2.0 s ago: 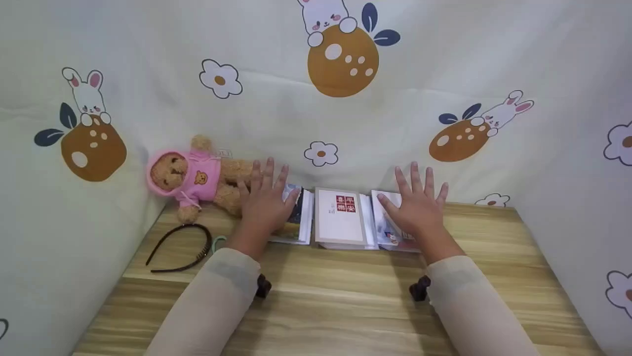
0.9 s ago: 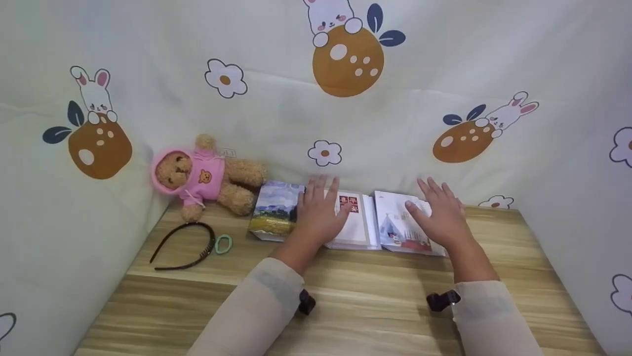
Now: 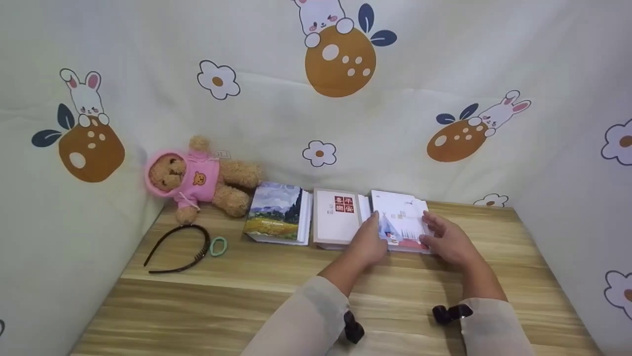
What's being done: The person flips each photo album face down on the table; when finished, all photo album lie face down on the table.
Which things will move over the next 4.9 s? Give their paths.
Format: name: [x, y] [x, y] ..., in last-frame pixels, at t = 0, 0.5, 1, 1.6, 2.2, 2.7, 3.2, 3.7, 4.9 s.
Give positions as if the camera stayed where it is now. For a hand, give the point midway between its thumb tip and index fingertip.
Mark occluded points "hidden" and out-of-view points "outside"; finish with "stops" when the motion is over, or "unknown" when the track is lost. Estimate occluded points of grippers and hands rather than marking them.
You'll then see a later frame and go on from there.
white and light blue illustrated photo album: [401, 220] [403, 219] [401, 211] [405, 211] [417, 212] [420, 218] [419, 224] stops
left hand: [375, 228] [379, 227] [393, 205] [397, 210] [411, 220] [412, 238] [405, 244] [380, 223] [313, 223]
right hand: [418, 226] [417, 229] [402, 215] [411, 204] [425, 202] [435, 212] [443, 225] [424, 206] [355, 222]

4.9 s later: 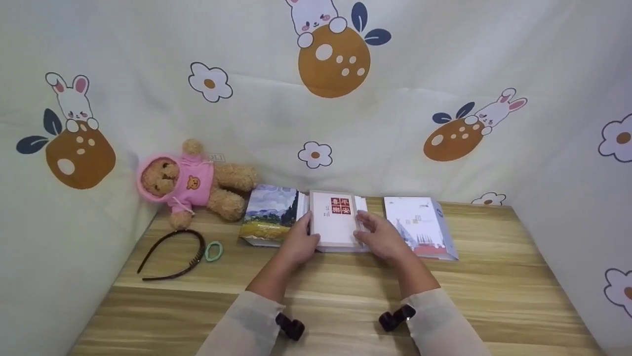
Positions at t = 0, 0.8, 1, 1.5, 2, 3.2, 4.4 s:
beige photo album with red characters: [335, 220] [340, 214] [340, 212] [341, 211] [345, 210] [349, 219] [347, 221]
left hand: [310, 225] [320, 209] [324, 205] [330, 212] [336, 213] [332, 233] [247, 217]
right hand: [352, 224] [343, 221] [341, 211] [345, 204] [350, 205] [365, 220] [288, 211]

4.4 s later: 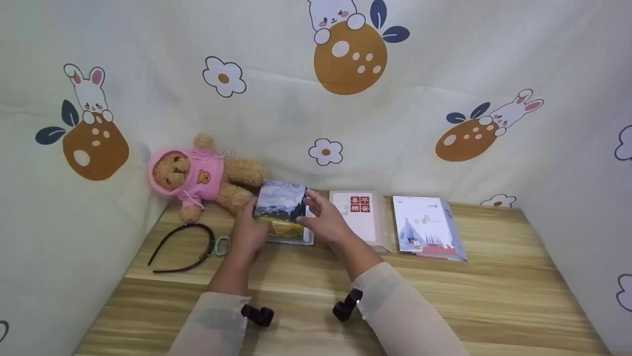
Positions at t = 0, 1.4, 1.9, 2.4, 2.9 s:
green photo album with landscape painting: [281, 211] [294, 200] [297, 199] [303, 200] [294, 206]
left hand: [257, 213] [281, 196] [288, 198] [292, 200] [292, 216]
right hand: [297, 208] [297, 189] [302, 193] [312, 195] [314, 209]

